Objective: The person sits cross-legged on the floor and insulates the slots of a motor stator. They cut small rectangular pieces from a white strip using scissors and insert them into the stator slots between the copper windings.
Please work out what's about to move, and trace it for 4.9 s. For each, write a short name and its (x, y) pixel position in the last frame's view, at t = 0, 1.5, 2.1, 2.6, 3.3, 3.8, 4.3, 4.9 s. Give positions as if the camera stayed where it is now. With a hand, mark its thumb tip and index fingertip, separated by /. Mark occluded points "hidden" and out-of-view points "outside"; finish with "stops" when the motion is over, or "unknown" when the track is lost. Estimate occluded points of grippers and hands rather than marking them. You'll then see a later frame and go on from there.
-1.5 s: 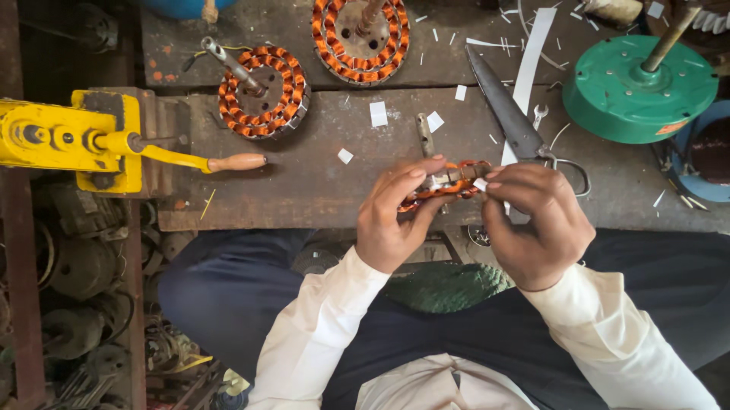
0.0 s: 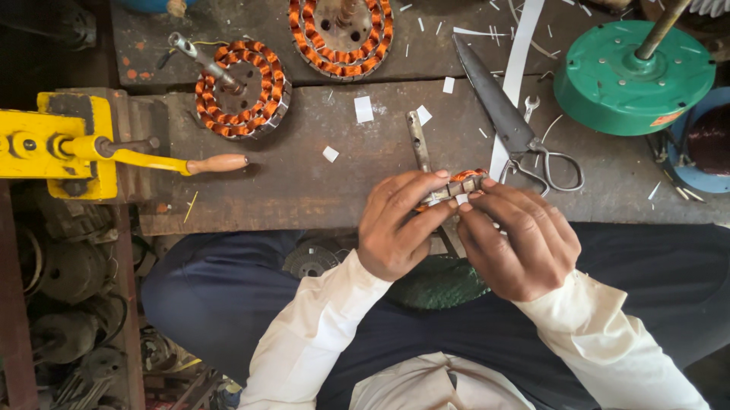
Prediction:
copper-wound motor stator with shaft: (447, 191) (448, 191) (450, 191) (450, 190) (439, 184) (433, 189) (433, 194) (435, 213)
small white insulation piece: (462, 198) (461, 199) (463, 201) (463, 198) (447, 189) (444, 197) (444, 199) hidden
left hand: (433, 212)/(447, 199) (433, 209)/(447, 199) (434, 209)/(447, 199) (432, 216)/(448, 202) (441, 201)/(425, 193) (440, 202)/(424, 201) (445, 206)/(421, 210) (441, 236)/(430, 208)
right hand: (467, 203)/(468, 204) (468, 208)/(468, 206) (467, 210)/(469, 207) (466, 210)/(469, 198) (456, 205)/(466, 173) (450, 206)/(469, 187) (448, 205)/(470, 199) (447, 236)/(467, 212)

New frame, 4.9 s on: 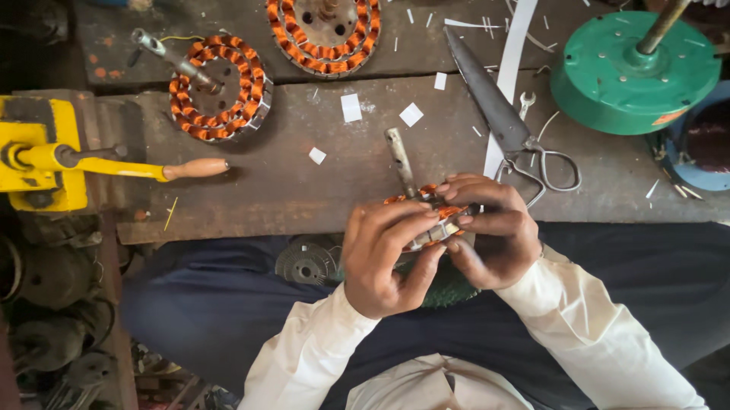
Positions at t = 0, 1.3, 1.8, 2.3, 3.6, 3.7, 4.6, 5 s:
copper-wound motor stator with shaft: (433, 219) (405, 198) (406, 201) (412, 207) (413, 220) (420, 239) (426, 260) (426, 260)
large steel scissors: (510, 130) (510, 130) (510, 130) (510, 130) (510, 130) (510, 130) (618, 176) (513, 204)
long white insulation strip: (509, 68) (509, 68) (509, 68) (509, 68) (509, 68) (509, 68) (517, 141) (475, 61)
left hand: (440, 243)/(428, 215) (415, 212)/(400, 199) (407, 210)/(395, 203) (411, 195)/(401, 189) (401, 170)/(394, 159) (409, 186)/(400, 178) (505, 209)/(501, 201) (422, 102)/(423, 80)
right hand: (446, 242)/(467, 218) (416, 217)/(436, 176) (416, 217)/(433, 178) (423, 198)/(437, 189) (435, 202)/(432, 181) (500, 182)/(495, 158) (653, 210)/(598, 167) (521, 281)/(491, 192)

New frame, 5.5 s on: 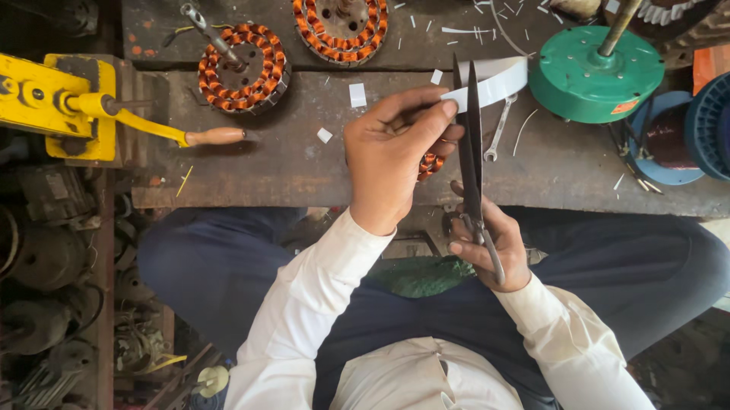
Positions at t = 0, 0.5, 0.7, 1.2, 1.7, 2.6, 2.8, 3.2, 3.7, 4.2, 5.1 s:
large steel scissors: (472, 182) (473, 181) (475, 180) (470, 181) (470, 181) (464, 186) (464, 186) (497, 124) (494, 108) stops
long white insulation strip: (500, 82) (482, 48) (461, 48) stops
small white insulation piece: hidden (448, 98) (445, 98) (448, 99) (442, 102) (440, 103) (437, 104) (426, 113) (440, 167) (480, 193) (477, 195)
left hand: (444, 112)/(442, 92) (440, 108)/(440, 89) (439, 106)/(439, 85) (439, 110)/(437, 85) (432, 110)/(433, 87) (429, 115)/(426, 94) (429, 114)/(425, 94) (426, 118)/(428, 93) (429, 178)/(423, 164) (469, 202)/(469, 188) (473, 200)/(466, 186)
right hand: (451, 252)/(455, 187) (454, 244)/(456, 184) (455, 242)/(459, 180) (449, 247)/(453, 184) (454, 247)/(450, 190) (448, 251)/(445, 189) (447, 247)/(444, 193) (494, 176)/(536, 128) (499, 152)/(510, 129) (487, 196)/(498, 187) (485, 201)/(493, 189)

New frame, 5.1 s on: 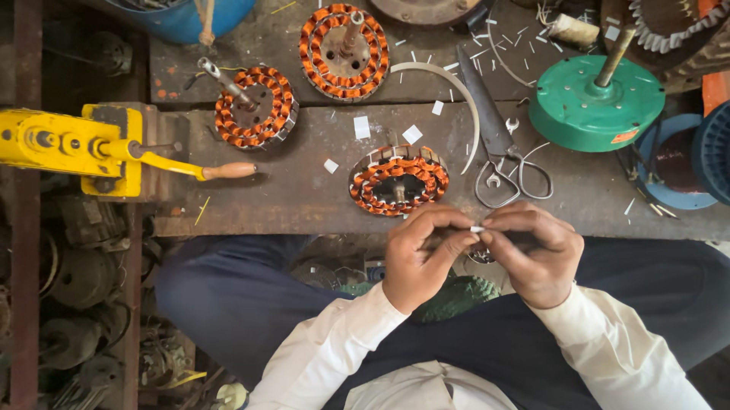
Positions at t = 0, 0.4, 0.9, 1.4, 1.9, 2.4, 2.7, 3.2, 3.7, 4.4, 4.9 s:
copper-wound motor stator with shaft: (399, 180) (399, 180) (399, 180) (399, 180) (399, 180) (399, 180) (407, 185) (414, 185) (414, 198) (419, 200) (421, 201)
small white insulation piece: (477, 229) (472, 243) (500, 241) (475, 241) (457, 242) (462, 239) (458, 195) (424, 187) (427, 206) stops
left hand: (471, 236)/(464, 221) (468, 240)/(462, 236) (468, 247)/(462, 228) (466, 245)/(467, 234) (444, 234)/(442, 234) (451, 244)/(455, 233) (406, 196)/(395, 180) (410, 194)/(405, 181) (406, 208)/(406, 201) (405, 217)/(412, 205) (406, 217)/(411, 208)
right hand: (486, 234)/(493, 223) (479, 247)/(486, 238) (503, 244)/(511, 234) (491, 243)/(486, 240) (459, 249)/(471, 232) (458, 249)/(473, 242) (467, 198)/(473, 189) (434, 197)/(430, 188) (439, 213)/(436, 202) (434, 211)/(429, 203) (438, 217)/(426, 205)

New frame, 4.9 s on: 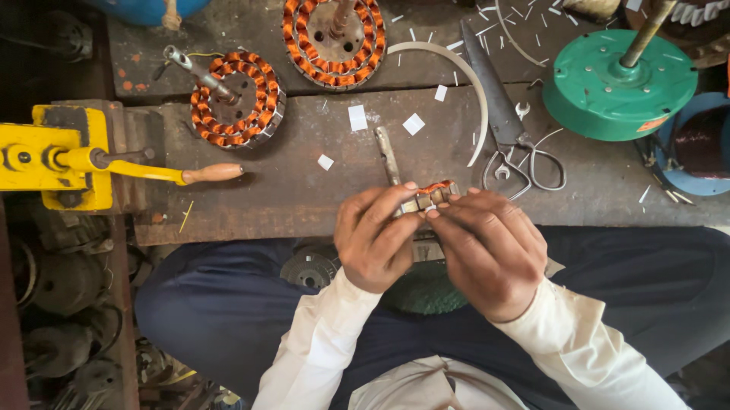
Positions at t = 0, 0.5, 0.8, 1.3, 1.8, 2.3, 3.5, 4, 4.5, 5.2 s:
copper-wound motor stator with shaft: (424, 199) (403, 196) (405, 200) (410, 205) (411, 221) (390, 211) (397, 213) (396, 214) (398, 184) (432, 215)
large steel scissors: (506, 123) (506, 123) (506, 123) (506, 123) (506, 123) (506, 123) (506, 123) (506, 123) (510, 119) (558, 151)
small white insulation piece: (431, 210) (413, 206) (417, 209) (421, 211) hidden hidden hidden hidden hidden hidden
left hand: (409, 217)/(416, 211) (414, 209)/(395, 205) (415, 212)/(397, 210) (421, 214)/(399, 218) (424, 227)/(393, 211) (385, 219)/(344, 163) (425, 230)/(413, 188) (429, 229)/(415, 187) (389, 157)/(378, 132) (483, 173)/(489, 143)
right hand: (445, 220)/(434, 211) (428, 211)/(430, 181) (424, 219)/(430, 187) (428, 215)/(436, 198) (435, 232)/(443, 203) (409, 223)/(431, 184) (446, 219)/(429, 207) (455, 218)/(433, 207) (512, 165)/(516, 140) (569, 207)/(583, 152)

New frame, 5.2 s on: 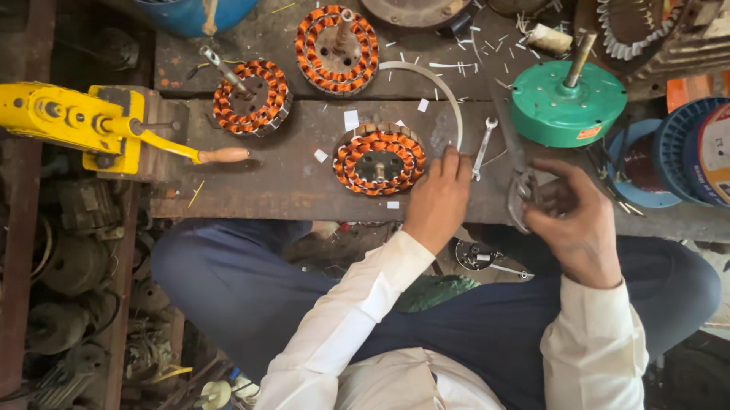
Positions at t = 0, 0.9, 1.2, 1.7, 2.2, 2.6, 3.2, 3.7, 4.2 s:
large steel scissors: (519, 165) (450, 193) (446, 196) (450, 198) (452, 192) (447, 194) (450, 188) (444, 194) (444, 198)
long white insulation strip: (445, 87) (444, 55) (462, 106) (457, 102) (452, 78) stops
left hand: (458, 183)/(462, 157) (403, 119)/(414, 82) (411, 134)/(406, 112) (410, 136)/(409, 119) (403, 128)/(403, 109) (408, 131)/(405, 113) (398, 128)/(398, 107) (402, 127)/(401, 107) (404, 136)/(403, 116)
right hand: (526, 209)/(536, 163) (448, 260)/(431, 201) (428, 260)/(426, 205) (430, 253)/(429, 204) (434, 251)/(431, 200) (429, 255)/(428, 200) (431, 250)/(432, 198) (427, 255)/(427, 198) (425, 254)/(426, 202)

